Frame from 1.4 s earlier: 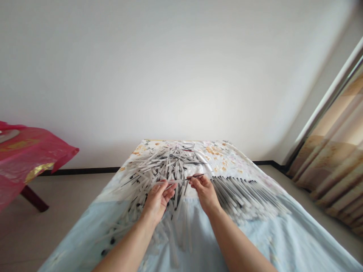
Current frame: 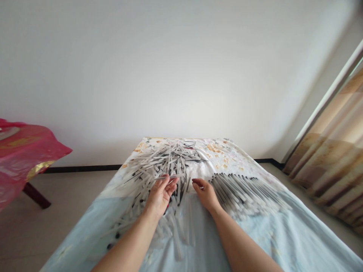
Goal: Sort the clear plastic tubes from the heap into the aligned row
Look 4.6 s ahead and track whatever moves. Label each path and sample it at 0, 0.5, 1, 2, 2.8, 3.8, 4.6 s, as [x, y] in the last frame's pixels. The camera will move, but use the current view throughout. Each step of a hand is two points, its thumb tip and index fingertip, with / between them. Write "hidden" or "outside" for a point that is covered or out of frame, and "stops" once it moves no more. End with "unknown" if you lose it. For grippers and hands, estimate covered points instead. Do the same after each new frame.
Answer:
clear plastic pen tube: [167, 178] [165, 176] [161, 176] [162, 179] [164, 179] [176, 180] [175, 181]
right hand: [194, 184]/[192, 181] [193, 187]/[189, 184] [184, 192]/[180, 188] [181, 187]/[179, 185] [185, 178]/[184, 179] [195, 180]/[193, 180] [192, 183]/[191, 180]

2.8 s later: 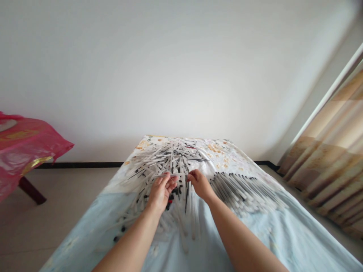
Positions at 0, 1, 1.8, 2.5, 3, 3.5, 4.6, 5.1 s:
clear plastic pen tube: [168, 175] [179, 177] [179, 178] [179, 180] [180, 179] [179, 180] [181, 180] [170, 176]
left hand: [171, 176]/[169, 175] [179, 179]/[177, 177] [180, 179]/[177, 177] [181, 181]/[179, 179] [182, 180]/[180, 178] [182, 180]/[179, 178] [183, 180]/[182, 179] [174, 173]/[173, 175]
right hand: [188, 175]/[187, 176] [198, 178]/[196, 177] [195, 180]/[194, 177] [197, 181]/[194, 180] [197, 180]/[195, 176] [197, 180]/[194, 182] [199, 180]/[197, 188] [192, 184]/[190, 187]

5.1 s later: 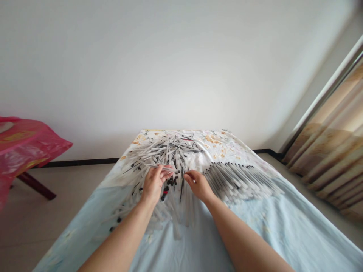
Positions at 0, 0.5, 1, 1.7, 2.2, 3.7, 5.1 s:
clear plastic pen tube: [161, 168] [159, 169] [152, 163] [161, 163] hidden [189, 172] [186, 178]
left hand: [165, 166]/[165, 167] [159, 165]/[161, 162] [155, 166]/[157, 160] [162, 168]/[162, 163] unknown
right hand: [185, 175]/[183, 178] [183, 182]/[180, 181] [173, 183]/[171, 182] [173, 183]/[176, 181] [186, 176]/[186, 179] [200, 164]/[197, 161] [194, 171]/[193, 173]

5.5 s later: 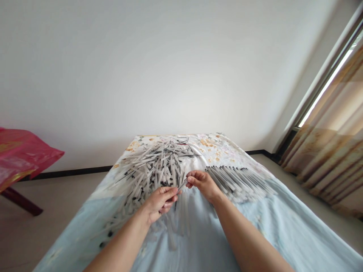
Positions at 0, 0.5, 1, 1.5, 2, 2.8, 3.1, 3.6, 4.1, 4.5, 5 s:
clear plastic pen tube: [182, 187] [181, 184] [181, 185] [183, 184] [183, 177] [184, 178] [188, 183] [191, 198] [184, 192] [180, 175] [186, 176]
left hand: [179, 189]/[181, 194] [177, 186]/[178, 195] [179, 188]/[177, 189] [179, 187]/[181, 194] [175, 184]/[175, 182] [175, 184]/[176, 183] [178, 186]/[179, 192] [174, 184]/[173, 175] [182, 197]/[184, 192] [169, 182]/[173, 177] [174, 183]/[178, 178]
right hand: [189, 178]/[187, 179] [190, 177]/[188, 176] [189, 178]/[187, 178] [189, 177]/[187, 177] [194, 171]/[192, 171] [196, 172]/[193, 168] [197, 178]/[195, 181] [228, 173]/[223, 170] [206, 180]/[202, 176] [199, 170]/[196, 170] [198, 172]/[195, 173]

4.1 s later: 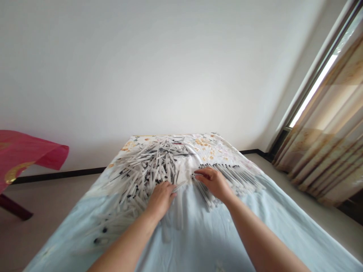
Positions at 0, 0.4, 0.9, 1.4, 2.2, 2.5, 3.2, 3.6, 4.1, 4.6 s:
clear plastic pen tube: [178, 189] [174, 172] [179, 173] [177, 175] [179, 173] [188, 170] hidden hidden hidden hidden
left hand: [176, 194]/[178, 189] [163, 179]/[167, 174] [168, 180]/[172, 175] [168, 181]/[170, 179] [169, 179]/[170, 178] [171, 180]/[170, 167] [167, 186]/[168, 183] [156, 181]/[155, 178] [155, 182]/[154, 182] [156, 173]/[156, 171]
right hand: [198, 176]/[194, 173] [192, 167]/[190, 167] [190, 169]/[189, 170] [187, 172]/[186, 173] [188, 175]/[184, 169] [201, 172]/[198, 170] [211, 168]/[210, 167] [178, 181]/[176, 180] [175, 186]/[171, 186] [171, 189]/[169, 184]

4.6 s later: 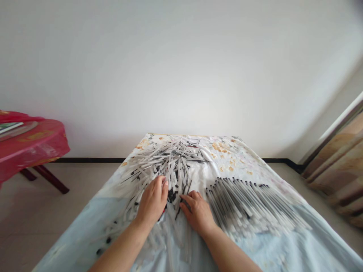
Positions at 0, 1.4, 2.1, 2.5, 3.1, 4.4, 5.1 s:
clear plastic pen tube: [166, 178] [167, 177] [164, 182] [160, 181] [158, 179] [160, 184] [159, 184]
thin black pen refill: hidden hidden [184, 193] [183, 191] [184, 185] hidden hidden
right hand: [182, 204]/[179, 197] [180, 199]/[186, 200] [187, 193]/[186, 196] [193, 204]/[190, 202] [193, 187]/[191, 182] [182, 199]/[178, 193] [174, 203]/[170, 202]

